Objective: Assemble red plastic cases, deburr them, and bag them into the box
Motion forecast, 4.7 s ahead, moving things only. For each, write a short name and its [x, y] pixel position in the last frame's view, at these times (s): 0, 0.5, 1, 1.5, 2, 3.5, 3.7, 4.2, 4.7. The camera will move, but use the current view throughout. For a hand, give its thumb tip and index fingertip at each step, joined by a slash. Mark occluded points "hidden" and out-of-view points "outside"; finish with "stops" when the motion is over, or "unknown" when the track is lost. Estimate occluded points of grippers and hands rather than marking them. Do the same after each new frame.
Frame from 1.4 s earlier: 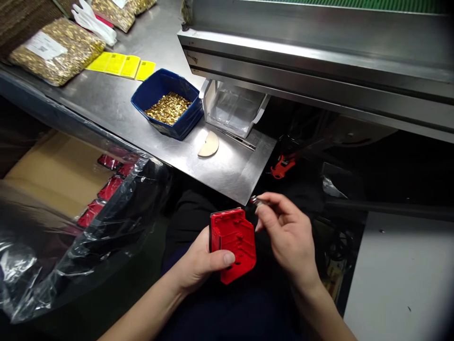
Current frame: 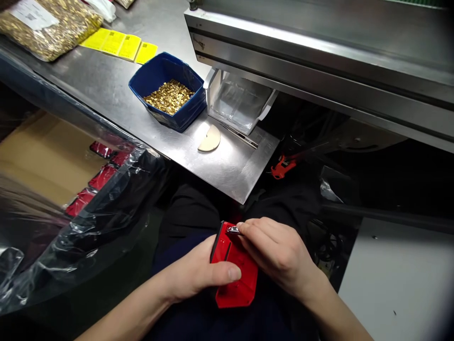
red plastic case with black trim: [234, 265] [226, 258] [192, 229] [191, 203] [183, 239] [189, 262] [191, 266] [194, 265] [196, 265]
metal nail clipper: [234, 230] [255, 182] [228, 164] stops
beige half-round deburring pad: [210, 139] [210, 139] [210, 139] [210, 139] [210, 139] [222, 294] [215, 280] [216, 260] [211, 269]
left hand: [244, 274]/[257, 259] [218, 254]/[241, 240] [167, 210]/[212, 209] [163, 193]/[197, 192] [153, 198]/[194, 194] [182, 227]/[206, 222] [188, 228]/[211, 226] [194, 229]/[212, 229] [195, 229]/[211, 230]
right hand: [245, 240]/[233, 237] [248, 184]/[251, 182] [234, 183]/[230, 183] [202, 214]/[196, 214] [200, 215]/[201, 224] [222, 300]/[216, 291] [217, 295]/[215, 283] [221, 281]/[220, 279] [221, 282]/[223, 280]

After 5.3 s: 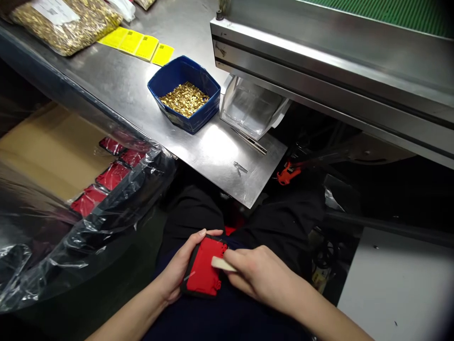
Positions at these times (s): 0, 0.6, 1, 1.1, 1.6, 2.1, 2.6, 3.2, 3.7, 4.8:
beige half-round deburring pad: [223, 265] [221, 275] [221, 271] [221, 272] [226, 259] [221, 266] [218, 274] [215, 264] [213, 276] [214, 209]
right hand: [229, 283]/[233, 284] [225, 282]/[229, 283] [225, 279]/[221, 282] [225, 277]/[220, 278] [231, 265]/[232, 268] [225, 282]/[226, 283] [222, 279]/[225, 278] [220, 278]/[226, 277] [219, 285]/[225, 283] [215, 214]/[219, 213]

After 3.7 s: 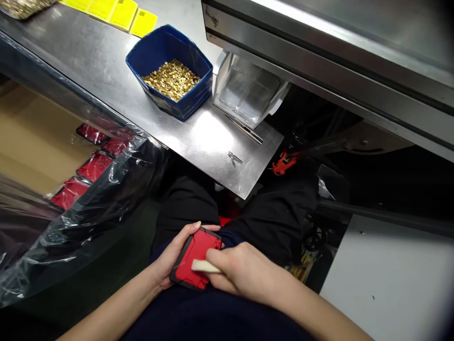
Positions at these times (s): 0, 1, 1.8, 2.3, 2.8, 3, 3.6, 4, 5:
red plastic case with black trim: [196, 259] hidden [188, 229] [200, 230] [199, 232] [198, 232] [215, 225] [196, 207] [185, 238]
beige half-round deburring pad: [206, 267] [205, 202] [215, 129] stops
orange air blow gun: [284, 165] [284, 165] [279, 167] [258, 231] [233, 244] [235, 241] [241, 223] [254, 233] [273, 164]
right hand: [212, 277]/[218, 274] [208, 207]/[212, 206] [287, 165]/[279, 158] [264, 229]/[262, 225] [232, 249]/[249, 246] [232, 252]/[250, 247] [243, 237]/[258, 226] [253, 244]/[270, 240] [277, 164]/[278, 155]

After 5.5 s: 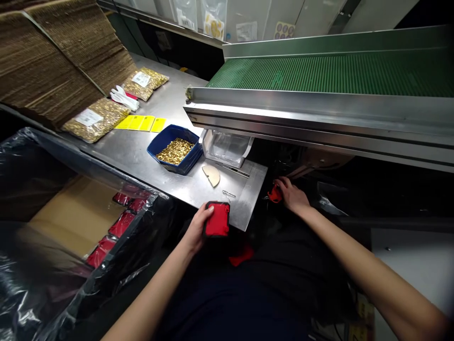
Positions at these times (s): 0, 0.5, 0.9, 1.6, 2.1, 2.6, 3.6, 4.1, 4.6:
red plastic case with black trim: [217, 219] [229, 207] [226, 208] [222, 202] stops
small clear plastic bag: hidden hidden hidden hidden [202, 151] [210, 173] [221, 170] [192, 210] [202, 222]
small clear plastic bag: hidden hidden hidden hidden hidden hidden [261, 184] [225, 146] [223, 148]
left hand: [215, 207]/[219, 205] [233, 195]/[230, 191] [228, 198]/[226, 195] [211, 200]/[208, 193] [204, 175]/[200, 164] [210, 168]/[207, 176] [210, 168]/[204, 165] [186, 214]/[187, 218] [192, 224]/[195, 229]
right hand: [285, 194]/[276, 181] [276, 207]/[277, 197] [229, 172]/[223, 169] [211, 148]/[216, 146] [209, 149]/[208, 153] [214, 171]/[219, 173] [264, 176]/[261, 177] [212, 151]/[216, 145] [218, 155]/[222, 151]

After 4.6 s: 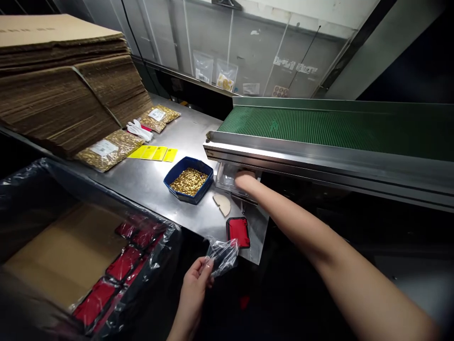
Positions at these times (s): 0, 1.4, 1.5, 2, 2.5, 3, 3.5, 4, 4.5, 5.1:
red plastic case with black trim: [238, 232] [241, 231] [243, 235] [237, 289] [249, 285] [254, 277] [248, 284] [251, 298] stops
small clear plastic bag: [222, 256] [216, 282] [216, 280] [230, 275] [241, 274] [242, 263] [244, 273] [250, 294] [253, 302] [257, 302]
left hand: [214, 258]/[214, 264] [213, 268]/[210, 297] [214, 267]/[211, 297] [224, 275]/[219, 293] [249, 286]/[253, 277] [249, 280]/[250, 277] [261, 288]/[263, 285] [266, 329]/[254, 266] [257, 316]/[241, 266] [265, 324]/[246, 271]
right hand: [232, 185]/[235, 180] [243, 236]/[242, 243] [247, 241]/[244, 243] [249, 306]/[248, 308] [256, 301]/[255, 303] [258, 291]/[255, 288] [258, 291]/[260, 296] [264, 278]/[251, 300] [271, 301]/[268, 307] [280, 292]/[275, 308]

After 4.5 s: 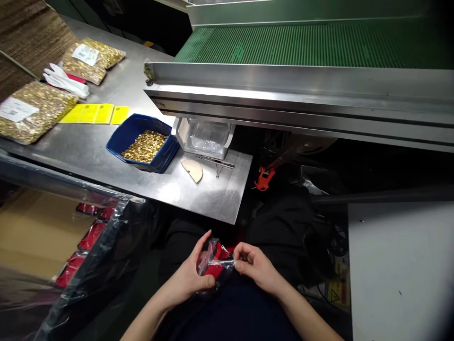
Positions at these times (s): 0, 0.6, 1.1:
small clear plastic bag: [216, 263] [222, 262] [227, 262]
left hand: [216, 278]/[210, 232] [225, 281]/[216, 235] [228, 289]/[222, 239]
right hand: [233, 262]/[233, 264] [244, 252]/[240, 264] [248, 252]/[246, 261]

